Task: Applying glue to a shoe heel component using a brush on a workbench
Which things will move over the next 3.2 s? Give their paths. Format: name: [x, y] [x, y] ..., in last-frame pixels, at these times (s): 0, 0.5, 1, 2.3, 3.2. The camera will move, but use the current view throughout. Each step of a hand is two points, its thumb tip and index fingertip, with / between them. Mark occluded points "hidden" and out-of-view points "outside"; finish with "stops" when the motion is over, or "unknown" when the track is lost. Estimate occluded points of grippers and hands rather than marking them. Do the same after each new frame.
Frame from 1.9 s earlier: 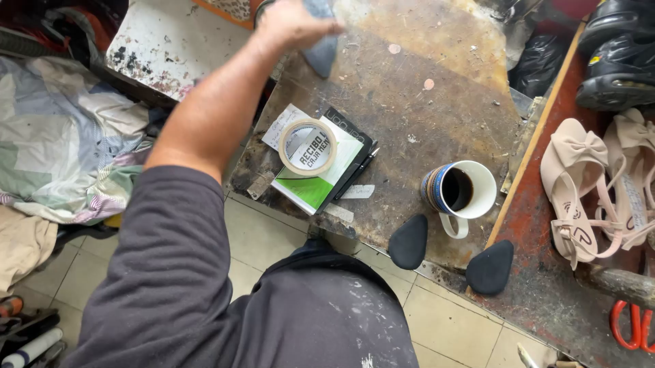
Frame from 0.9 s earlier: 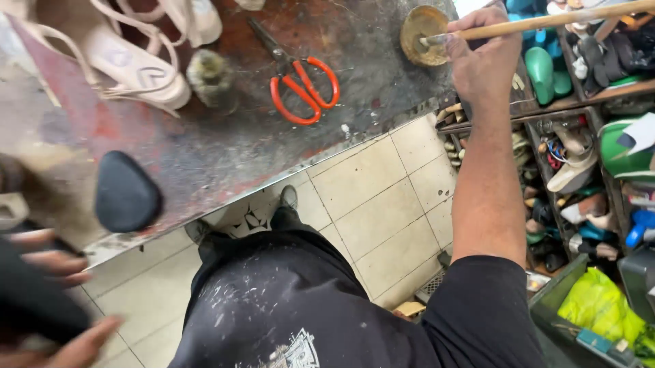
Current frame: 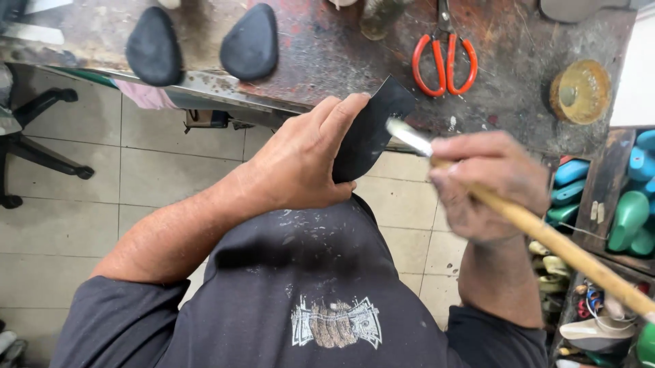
long wooden-handled glue brush: [527, 222] [481, 212] [489, 229] [549, 221] [537, 202]
thin black sole piece: [370, 131] [320, 157] [331, 187] [379, 179] [366, 183]
left hand: [348, 184]/[365, 100] [296, 206]/[312, 126] [298, 230]/[325, 161] [347, 221]/[381, 154] [339, 214]/[358, 130]
right hand: [433, 178]/[447, 180] [412, 182]/[429, 189] [406, 194]/[439, 195] [491, 187]/[508, 192] [455, 168]/[469, 168]

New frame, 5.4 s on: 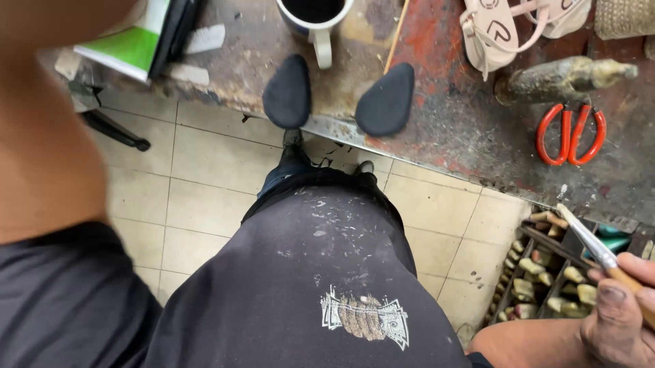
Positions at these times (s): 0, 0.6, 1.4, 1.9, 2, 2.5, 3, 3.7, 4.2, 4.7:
long wooden-handled glue brush: [629, 283] [632, 313] outside outside outside outside outside outside outside outside
black teardrop-shaped shoe pad: [386, 101] [386, 101] [369, 79] [323, 74] [376, 124] [618, 244] outside outside outside outside
left hand: [236, 19]/[200, 34] [434, 236]/[439, 223] [395, 84]/[353, 80] [323, 109]/[340, 76] [384, 137]/[389, 130] [613, 256]/[584, 217] outside outside outside outside
right hand: [628, 277]/[629, 280] [562, 279]/[577, 279] outside outside outside outside outside outside outside outside

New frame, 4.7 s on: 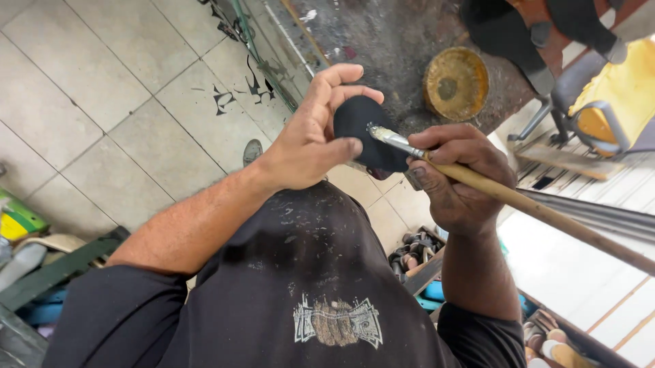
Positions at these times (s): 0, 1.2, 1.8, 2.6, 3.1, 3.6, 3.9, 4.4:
long wooden-handled glue brush: [517, 200] [491, 108] [481, 158] [485, 115] [475, 134] [475, 195] [477, 202] [627, 99]
black teardrop-shaped shoe pad: [368, 133] [314, 121] [310, 94] [312, 129] [304, 111] [301, 83] [308, 81] [324, 117]
left hand: [364, 144]/[359, 71] [296, 118]/[309, 45] [289, 93]/[286, 8] [292, 125]/[306, 41] [286, 113]/[288, 25] [289, 81]/outside [292, 89]/[275, 4] [313, 117]/[312, 59]
right hand: [419, 159]/[435, 158] [383, 105]/[419, 95] [374, 146]/[395, 148] [387, 99]/[418, 99] [371, 144]/[389, 151] [369, 170]/[389, 171] [357, 171]/[385, 168] [520, 63]/[542, 72]

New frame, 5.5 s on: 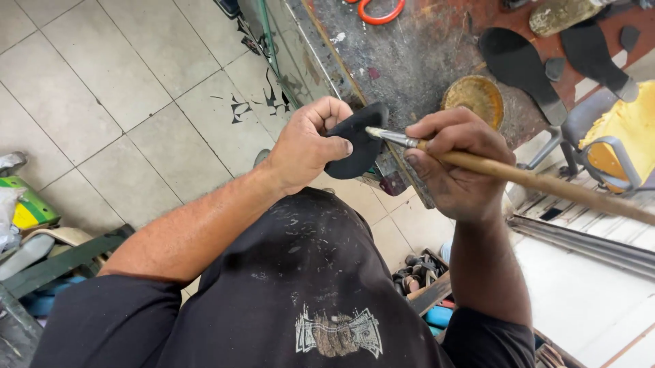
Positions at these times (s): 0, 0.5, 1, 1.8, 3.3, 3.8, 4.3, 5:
long wooden-handled glue brush: [517, 176] [500, 201] [497, 180] [503, 209] [302, 170] [345, 168] [400, 310] [449, 232]
black teardrop-shaped shoe pad: [355, 142] [344, 129] [339, 123] [351, 153] [205, 179] [236, 190] [273, 152] [282, 164]
left hand: [351, 148]/[351, 126] [329, 138]/[327, 92] [325, 130]/[320, 85] [337, 163]/[327, 121] [201, 180]/[182, 125] [228, 189]/[217, 140] [267, 152]/[235, 115] [279, 170]/[248, 127]
right hand: [413, 150]/[432, 151] [380, 179]/[394, 181] [390, 164]/[407, 168] [400, 188]/[411, 195] [237, 164]/[252, 170] [259, 157]/[275, 160] [303, 241]/[314, 248] [372, 212]/[389, 214]

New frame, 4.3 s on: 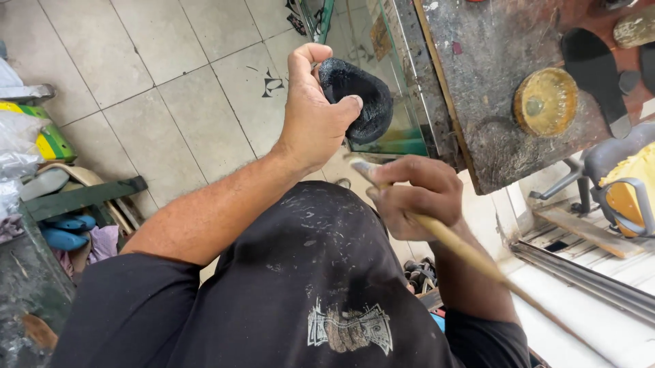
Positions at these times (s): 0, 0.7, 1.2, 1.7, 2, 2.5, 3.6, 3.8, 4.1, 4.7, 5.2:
long wooden-handled glue brush: [481, 263] [559, 187] [554, 165] [545, 158] [533, 187] [576, 211] [529, 161] [519, 176] [522, 136] [509, 115] [515, 185]
black teardrop-shaped shoe pad: [357, 100] [366, 113] [372, 150] [373, 168] [374, 155] [354, 125] [365, 142] [357, 135] [361, 142] [367, 151] [356, 119]
left hand: [353, 99]/[329, 56] [362, 118]/[343, 68] [371, 154]/[367, 99] [366, 169]/[371, 118] [367, 155]/[367, 106] [346, 128]/[335, 82] [362, 141]/[363, 101] [354, 133]/[350, 93] [356, 147]/[351, 100] [357, 160]/[357, 111] [350, 124]/[329, 86]
right hand: [385, 185]/[392, 195] [471, 162]/[491, 165] [456, 155]/[475, 164] [426, 143]/[447, 143] [427, 161]/[434, 169] [476, 179]/[468, 180] [426, 148]/[441, 147] [400, 161]/[413, 162] [420, 122]/[437, 117] [400, 134]/[416, 119] [395, 166]/[408, 171]

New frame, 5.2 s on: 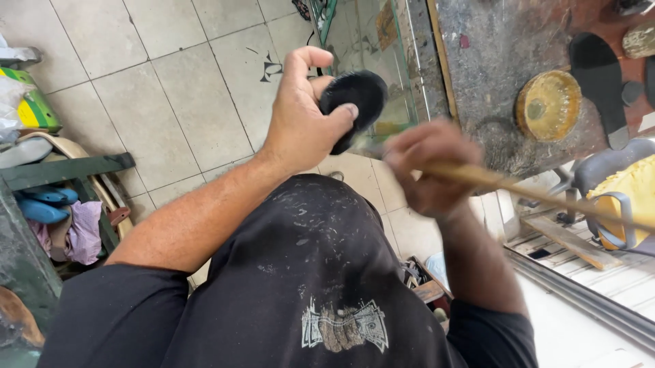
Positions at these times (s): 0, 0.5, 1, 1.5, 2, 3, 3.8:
long wooden-handled glue brush: [512, 186] [537, 135] [515, 117] [519, 104] [505, 135] [475, 171] [488, 118]
black teardrop-shaped shoe pad: [354, 106] [353, 112] [353, 122] [336, 110] [334, 103] stops
left hand: [348, 110]/[330, 68] [350, 112]/[329, 68] [346, 135]/[337, 67] [333, 119]/[316, 54] [329, 100]/[311, 52] [291, 80]/[355, 67] [282, 67]/[355, 72]
right hand: [391, 157]/[403, 164] [451, 114]/[471, 119] [391, 99]/[420, 101] [405, 81]/[435, 79] [399, 104]/[412, 113] [355, 118]/[379, 124] [368, 76]/[394, 85]

